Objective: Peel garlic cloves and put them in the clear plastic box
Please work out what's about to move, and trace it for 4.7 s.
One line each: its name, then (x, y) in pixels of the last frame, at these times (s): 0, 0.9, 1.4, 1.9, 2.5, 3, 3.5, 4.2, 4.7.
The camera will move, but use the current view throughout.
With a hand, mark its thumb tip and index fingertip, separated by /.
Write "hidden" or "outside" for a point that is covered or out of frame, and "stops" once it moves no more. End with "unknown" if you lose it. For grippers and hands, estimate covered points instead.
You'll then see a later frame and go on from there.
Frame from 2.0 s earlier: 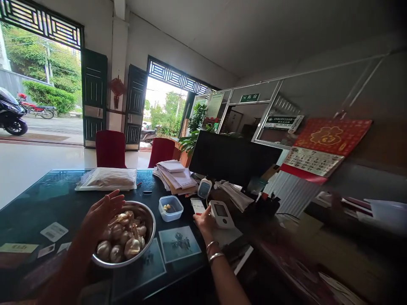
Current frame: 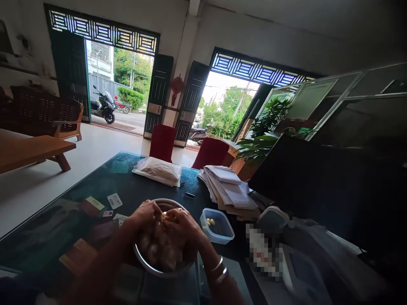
left hand: (158, 216)/(164, 218) (173, 231)/(183, 214) (164, 205)/(168, 198) (171, 239)/(183, 213) (169, 237)/(176, 226) (168, 231)/(173, 221) (170, 231)/(180, 213) (174, 220)/(171, 222) (173, 220)/(175, 216)
right hand: (168, 223)/(165, 216) (176, 233)/(172, 226) (180, 233)/(174, 224) (176, 225)/(177, 224) (170, 230)/(177, 237) (173, 225)/(171, 226) (189, 209)/(184, 207) (177, 217)/(171, 213) (177, 216)/(172, 216)

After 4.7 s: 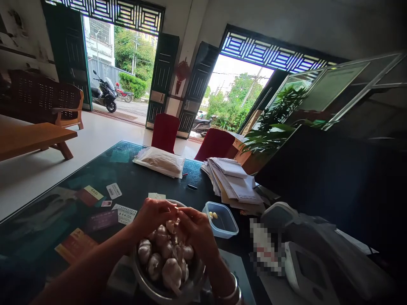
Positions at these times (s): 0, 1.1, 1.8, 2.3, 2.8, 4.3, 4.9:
left hand: (175, 214)/(176, 210) (174, 214)/(174, 218) (172, 208)/(168, 208) (171, 211)/(170, 216) (170, 212)/(169, 220) (173, 213)/(170, 219) (173, 215)/(175, 218)
right hand: (179, 211)/(174, 211) (180, 216)/(177, 220) (184, 214)/(181, 218) (183, 216)/(184, 218) (181, 214)/(177, 213) (180, 212)/(179, 218) (181, 211)/(180, 219)

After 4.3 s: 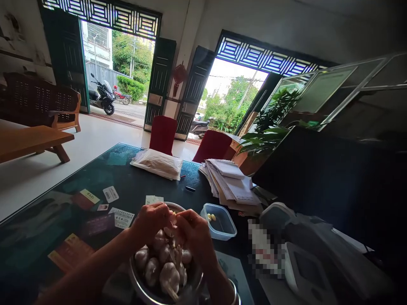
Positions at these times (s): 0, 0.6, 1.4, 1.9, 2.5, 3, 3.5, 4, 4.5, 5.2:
left hand: (171, 216)/(167, 222) (170, 218)/(172, 221) (173, 218)/(176, 223) (171, 221)/(181, 217) (170, 220)/(173, 215) (171, 223)/(175, 220) (172, 221)/(176, 223) (171, 221)/(178, 222) (168, 222)/(176, 222) (173, 222)/(173, 220)

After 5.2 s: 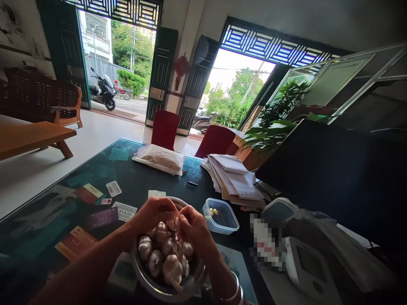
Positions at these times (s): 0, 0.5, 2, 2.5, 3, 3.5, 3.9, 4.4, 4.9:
left hand: (175, 216)/(176, 215) (175, 210)/(178, 206) (172, 213)/(174, 216) (171, 210)/(175, 212) (177, 215)/(184, 212) (177, 216)/(182, 210) (174, 216)/(178, 214) (172, 214)/(173, 218) (173, 217)/(176, 218)

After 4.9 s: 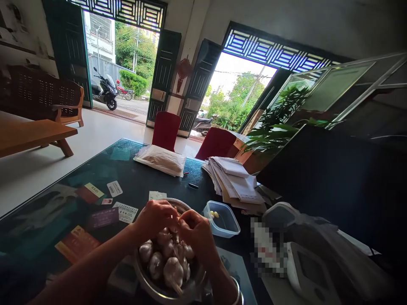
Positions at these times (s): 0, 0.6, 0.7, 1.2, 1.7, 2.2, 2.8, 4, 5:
garlic clove: (177, 219) (182, 212) (179, 209) (179, 214) (178, 215) (179, 217) (181, 216) (174, 206) (179, 216)
left hand: (175, 219)/(178, 220) (178, 211)/(181, 208) (176, 206)/(181, 205) (178, 215)/(179, 218) (177, 217)/(178, 221) (177, 218)/(179, 225) (179, 210)/(180, 212) (175, 204)/(175, 203) (179, 217)/(180, 217)
right hand: (180, 220)/(180, 225) (190, 217)/(189, 220) (190, 216)/(189, 219) (181, 214)/(178, 217) (179, 214)/(177, 218) (181, 219)/(179, 223) (185, 217)/(184, 222) (187, 228)/(185, 234) (183, 214)/(180, 218)

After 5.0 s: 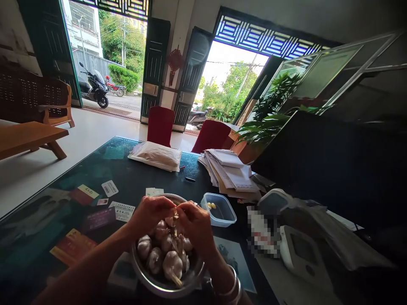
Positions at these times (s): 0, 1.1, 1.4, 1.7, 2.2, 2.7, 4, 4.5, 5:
right hand: (179, 208)/(176, 212) (180, 208)/(176, 211) (183, 208)/(179, 213) (180, 207)/(177, 213) (176, 217)/(172, 211) (175, 212)/(170, 213) (179, 209)/(173, 211) (184, 205)/(179, 208) (178, 210)/(173, 210)

